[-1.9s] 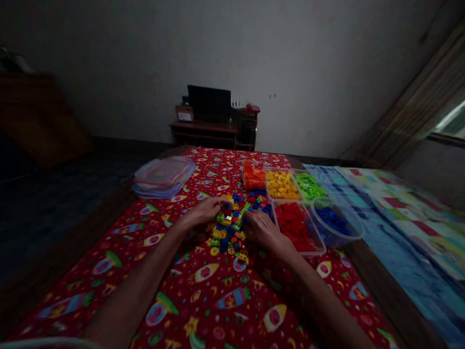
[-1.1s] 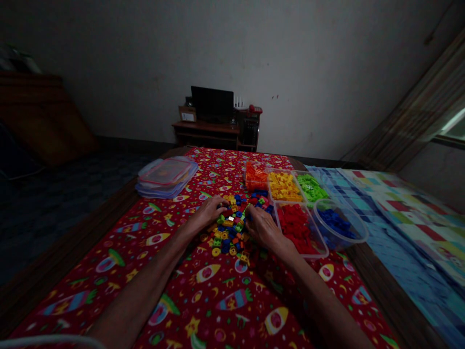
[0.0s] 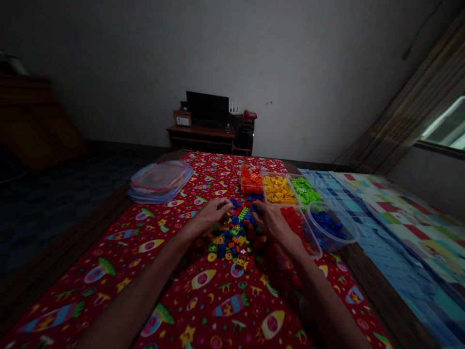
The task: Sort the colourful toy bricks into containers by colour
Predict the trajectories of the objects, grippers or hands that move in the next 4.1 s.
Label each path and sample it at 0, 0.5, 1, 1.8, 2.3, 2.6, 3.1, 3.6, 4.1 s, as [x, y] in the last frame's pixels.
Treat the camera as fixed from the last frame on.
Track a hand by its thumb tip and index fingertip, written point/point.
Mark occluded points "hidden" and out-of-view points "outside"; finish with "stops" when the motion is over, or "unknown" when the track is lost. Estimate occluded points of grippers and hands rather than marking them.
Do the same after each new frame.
left hand: [234, 205]/[232, 212] [229, 205]/[232, 207] [225, 222]/[229, 218] [233, 210]/[235, 203] [214, 206]/[215, 201] [218, 207]/[221, 201] [260, 199]/[259, 202] [247, 206]/[246, 209] [240, 207]/[247, 203]
right hand: [254, 213]/[250, 205] [261, 200]/[259, 195] [240, 227]/[235, 223] [244, 215]/[242, 217] [286, 204]/[283, 201] [278, 205]/[275, 202] [279, 203]/[277, 198] [276, 207]/[273, 204] [263, 218]/[257, 211]

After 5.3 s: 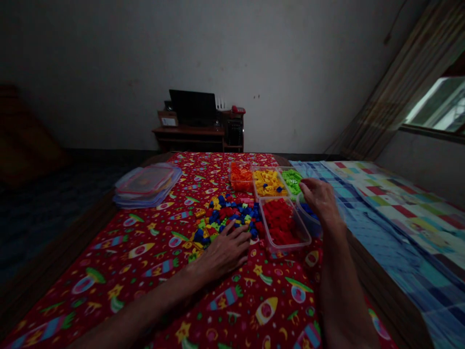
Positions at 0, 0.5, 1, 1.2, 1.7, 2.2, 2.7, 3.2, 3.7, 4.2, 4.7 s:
pile of mixed toy bricks: [224, 222] [220, 233] stops
left hand: [248, 259]/[252, 251] [225, 215]/[225, 216] [218, 210]/[218, 212] [220, 219]/[216, 219] [223, 214]/[222, 220] [221, 217]/[220, 217] [224, 211]/[225, 206] [267, 312]/[270, 296] [244, 237]/[243, 236] [253, 230]/[255, 222] [224, 215]/[227, 216]
right hand: [300, 184]/[297, 183] [258, 204]/[253, 201] [233, 231]/[227, 228] [235, 229]/[229, 226] [228, 223]/[223, 218] [238, 220]/[229, 209] [250, 210]/[243, 200] [275, 194]/[273, 189] [274, 192]/[271, 188] [269, 196]/[267, 189] [251, 217]/[244, 219]

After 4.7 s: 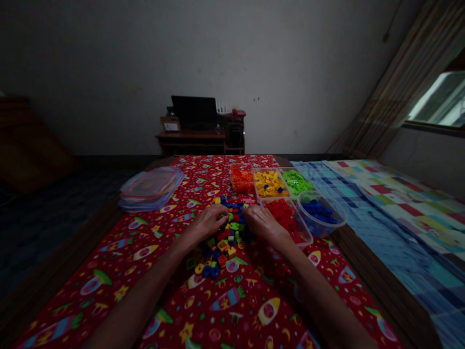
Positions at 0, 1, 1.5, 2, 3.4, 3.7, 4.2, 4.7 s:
handful of blue toy bricks: hidden [238, 211] [280, 184] hidden hidden hidden hidden hidden
small green toy brick: hidden hidden hidden hidden [229, 220] [226, 216] [228, 220] [286, 172]
left hand: [226, 217]/[229, 217] [228, 219]/[229, 214] [227, 217]/[231, 205] [223, 214]/[226, 209] [216, 215]/[216, 215] [223, 217]/[223, 218] [227, 218]/[223, 228] [221, 214]/[221, 221]
right hand: [252, 218]/[245, 220] [238, 221]/[228, 201] [275, 189]/[275, 180] [303, 185]/[302, 180] [241, 229]/[229, 219] [230, 221]/[225, 210] [228, 222]/[221, 216] [285, 173]/[281, 170]

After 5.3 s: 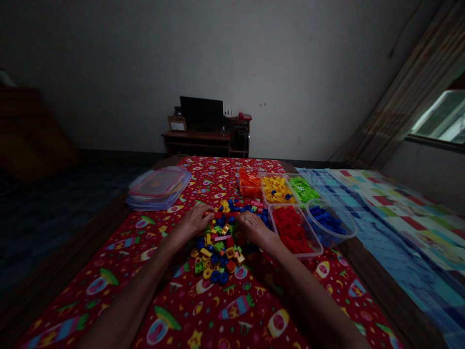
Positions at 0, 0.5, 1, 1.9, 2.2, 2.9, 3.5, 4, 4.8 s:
long green toy brick: hidden hidden [242, 215] [263, 195] [270, 192] hidden hidden hidden hidden
yellow toy brick: [225, 206] [225, 206] [225, 206] [225, 206] [225, 206] [225, 206] [224, 206] [281, 189] hidden
small blue toy brick: [288, 196] [288, 196] [288, 196] [288, 196] [288, 196] [288, 196] [288, 196] [282, 192] [273, 185]
right hand: [243, 228]/[235, 225] [245, 228]/[237, 222] [249, 219]/[250, 221] [269, 201]/[264, 195] [277, 197]/[274, 194] [254, 198]/[254, 199] [221, 215]/[224, 216] [284, 192]/[280, 190] [275, 187]/[273, 186]

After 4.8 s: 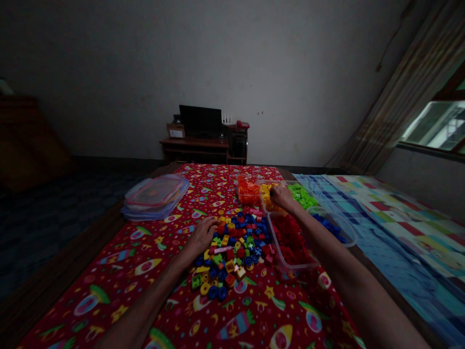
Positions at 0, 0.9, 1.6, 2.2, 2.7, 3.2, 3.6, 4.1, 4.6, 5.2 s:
pile of mixed toy bricks: [232, 248] [232, 248] [226, 251] [248, 241] [241, 243] stops
blue toy brick: hidden hidden hidden hidden hidden [231, 222] [235, 219] [255, 209] hidden hidden
left hand: [214, 226]/[220, 224] [214, 221]/[216, 217] [211, 310]/[209, 259] [244, 237]/[242, 211] [219, 218]/[222, 213] [227, 222]/[226, 214] [229, 219]/[226, 209] [231, 217]/[231, 214] [213, 225]/[215, 223] [215, 237]/[216, 238]
right hand: [274, 195]/[272, 194] [317, 200]/[312, 197] unknown

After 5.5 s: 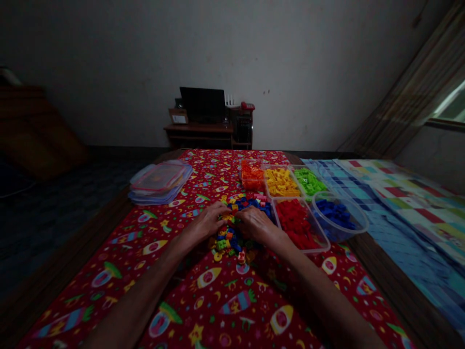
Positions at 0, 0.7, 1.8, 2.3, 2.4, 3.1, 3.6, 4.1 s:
small yellow toy brick: hidden [224, 210] [234, 205] [265, 184] hidden hidden hidden hidden
left hand: [226, 220]/[232, 214] [224, 211]/[230, 205] [231, 211]/[232, 202] [218, 206]/[222, 203] [215, 208]/[218, 204] [212, 213]/[213, 215] [213, 225]/[211, 229] [230, 220]/[229, 203]
right hand: [241, 225]/[239, 224] [244, 220]/[238, 219] [240, 215]/[234, 210] [264, 188]/[264, 184] [252, 199]/[250, 199] [255, 215]/[248, 211] [252, 211]/[246, 208] [242, 218]/[233, 213]

